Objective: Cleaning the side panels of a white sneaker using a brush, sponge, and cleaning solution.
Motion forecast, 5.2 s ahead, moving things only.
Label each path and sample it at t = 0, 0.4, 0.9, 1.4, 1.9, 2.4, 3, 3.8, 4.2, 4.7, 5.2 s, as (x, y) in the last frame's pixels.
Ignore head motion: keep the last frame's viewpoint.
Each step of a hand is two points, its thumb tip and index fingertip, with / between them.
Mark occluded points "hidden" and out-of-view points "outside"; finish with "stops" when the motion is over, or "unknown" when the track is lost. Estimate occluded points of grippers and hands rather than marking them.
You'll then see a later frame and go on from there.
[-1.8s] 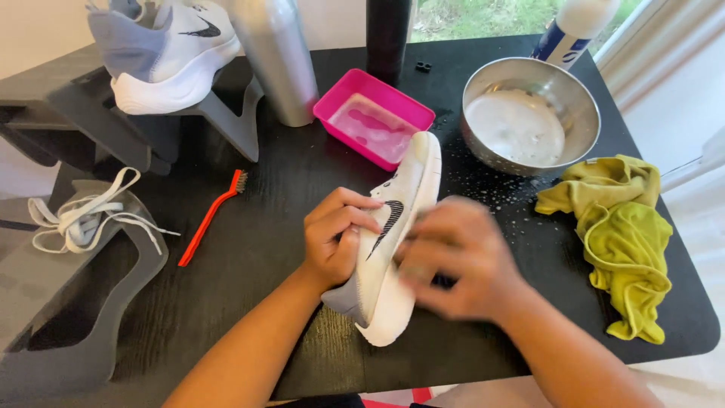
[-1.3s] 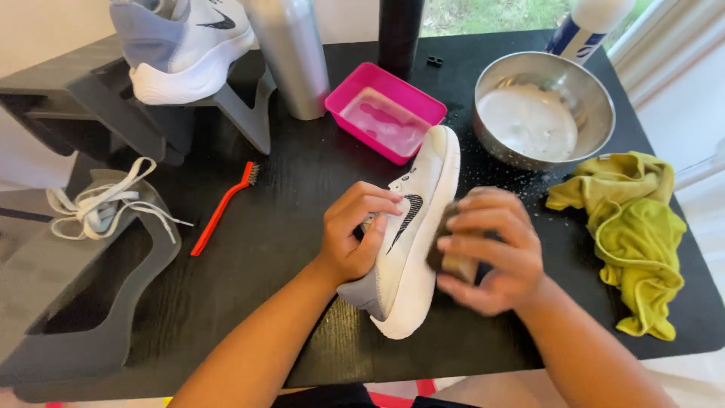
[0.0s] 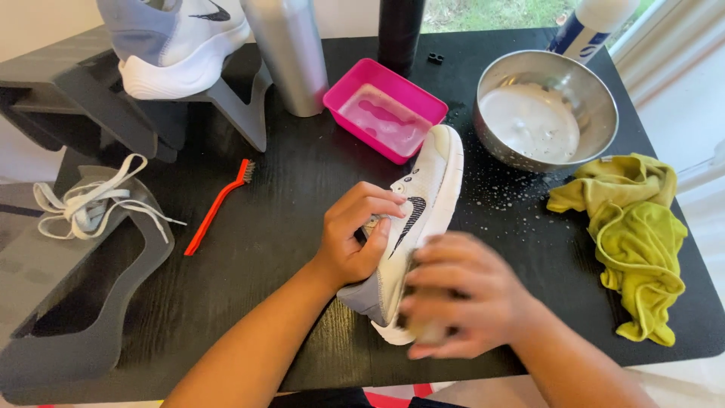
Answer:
wooden scrub brush: (434, 304) (437, 295) (452, 257) (447, 243) (443, 273) (432, 299) (457, 235) (455, 237) (456, 236) (438, 285) (434, 293)
right hand: (412, 343)/(408, 299) (418, 337)/(413, 287) (422, 291)/(431, 246) (427, 295)/(428, 246) (419, 310)/(418, 266) (420, 330)/(405, 290) (429, 277)/(424, 237) (430, 281)/(430, 250) (428, 278)/(429, 239) (422, 327)/(409, 278) (423, 314)/(415, 291)

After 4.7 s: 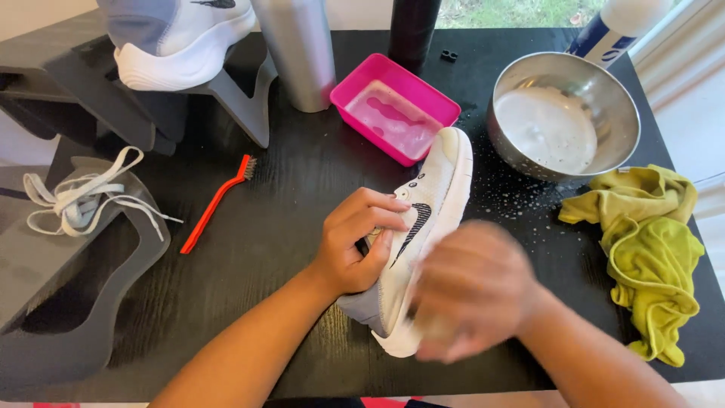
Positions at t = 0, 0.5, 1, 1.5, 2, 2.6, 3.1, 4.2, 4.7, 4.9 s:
wooden scrub brush: (444, 301) (440, 310) (456, 253) (476, 239) (456, 306) (462, 251) (476, 269) (469, 243) (463, 298) (454, 286)
right hand: (425, 345)/(413, 292) (427, 332)/(419, 307) (432, 290)/(433, 251) (436, 274)/(448, 235) (435, 345)/(425, 293) (439, 288)/(441, 251) (440, 304)/(437, 268) (439, 267)/(448, 257) (432, 330)/(430, 303) (426, 299)/(420, 294)

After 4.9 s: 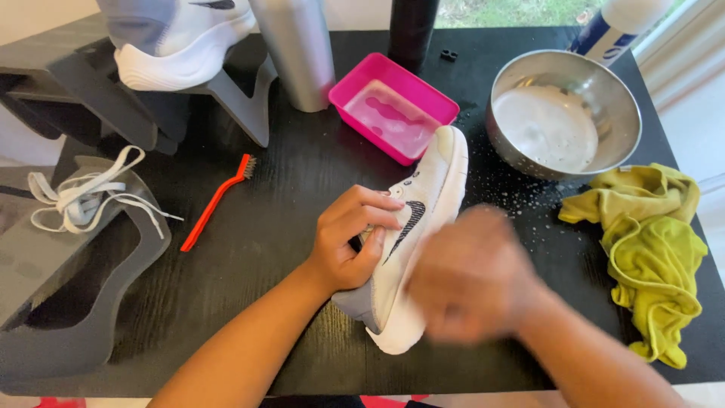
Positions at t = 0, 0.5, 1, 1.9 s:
wooden scrub brush: (447, 283) (457, 251) (451, 311) (433, 310)
right hand: (420, 297)/(414, 292) (421, 283)/(430, 259) (427, 359)/(427, 315) (416, 350)/(397, 316)

